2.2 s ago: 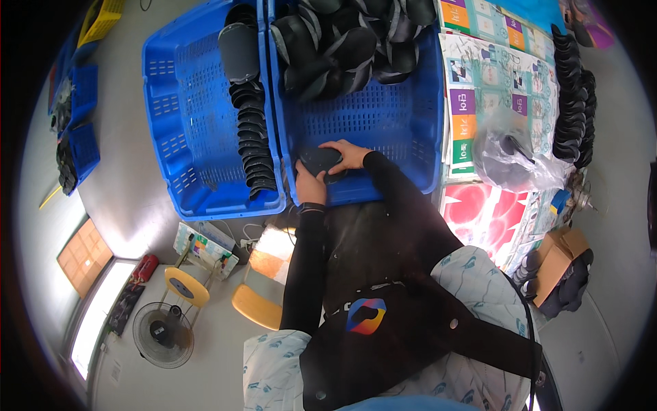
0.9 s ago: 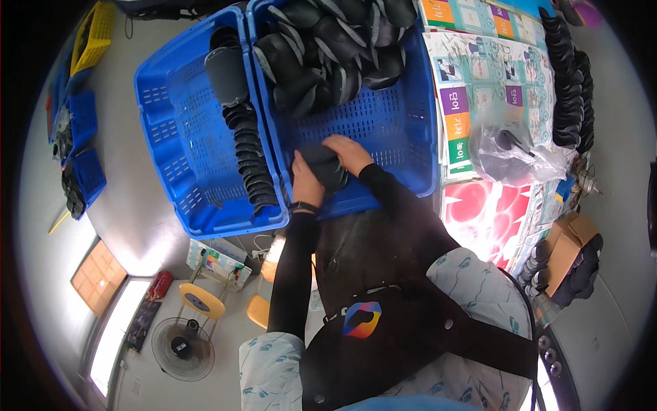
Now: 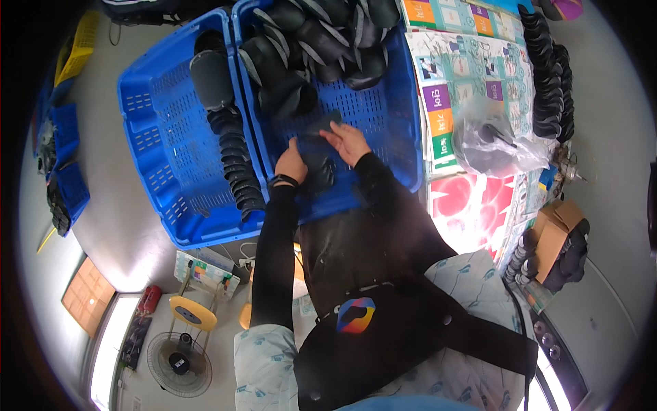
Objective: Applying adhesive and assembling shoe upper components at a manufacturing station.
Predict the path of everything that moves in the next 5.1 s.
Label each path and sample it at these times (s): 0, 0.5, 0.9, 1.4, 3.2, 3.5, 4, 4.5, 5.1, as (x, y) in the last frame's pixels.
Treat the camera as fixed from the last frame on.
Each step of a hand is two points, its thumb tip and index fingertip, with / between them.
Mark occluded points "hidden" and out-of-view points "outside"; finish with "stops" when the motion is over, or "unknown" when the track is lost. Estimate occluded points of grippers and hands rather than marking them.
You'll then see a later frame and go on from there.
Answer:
black curved shoe piece: (319, 127) (318, 141) hidden hidden hidden hidden hidden hidden hidden
black curved shoe piece: (302, 100) (302, 100) (296, 95) (308, 151) hidden hidden hidden hidden hidden
black curved shoe piece: hidden hidden hidden hidden (370, 73) (370, 73) (370, 73) (366, 106) (299, 123)
left hand: (297, 161)/(292, 139) (313, 150)/(302, 139) (305, 161)/(300, 144) (307, 139)/(299, 126) (314, 137)/(300, 124) (315, 147)/(309, 121) (310, 153)/(304, 129) (311, 152)/(304, 114) (312, 155)/(285, 140)
right hand: (329, 119)/(330, 126) (317, 147)/(323, 142) (299, 104)/(292, 96) (314, 148)/(305, 135) (313, 110)/(323, 106) (312, 101)/(316, 88) (334, 106)/(331, 98) (377, 117)/(383, 114) (311, 126)/(304, 110)

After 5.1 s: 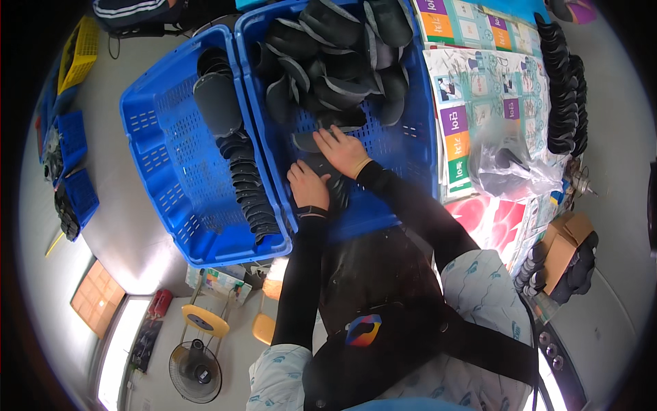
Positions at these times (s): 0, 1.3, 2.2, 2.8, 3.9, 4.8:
nested stack of black shoe pieces: (335, 190) (329, 183) (331, 180) (327, 172) (324, 180) (331, 178)
black curved shoe piece: (313, 142) (300, 147) hidden hidden hidden hidden
black shoe piece with gray edge: (342, 117) (342, 117) (312, 118) hidden hidden hidden
left hand: (327, 173)/(298, 159) (319, 160)/(292, 144) (327, 146)/(307, 140) (309, 134)/(302, 128) (299, 121)/(296, 114) (325, 125)/(311, 118)
right hand: (326, 146)/(318, 130) (316, 121)/(319, 122) (320, 122)/(325, 105) (321, 111)/(324, 104) (305, 138)/(297, 125) (309, 80)/(332, 79)

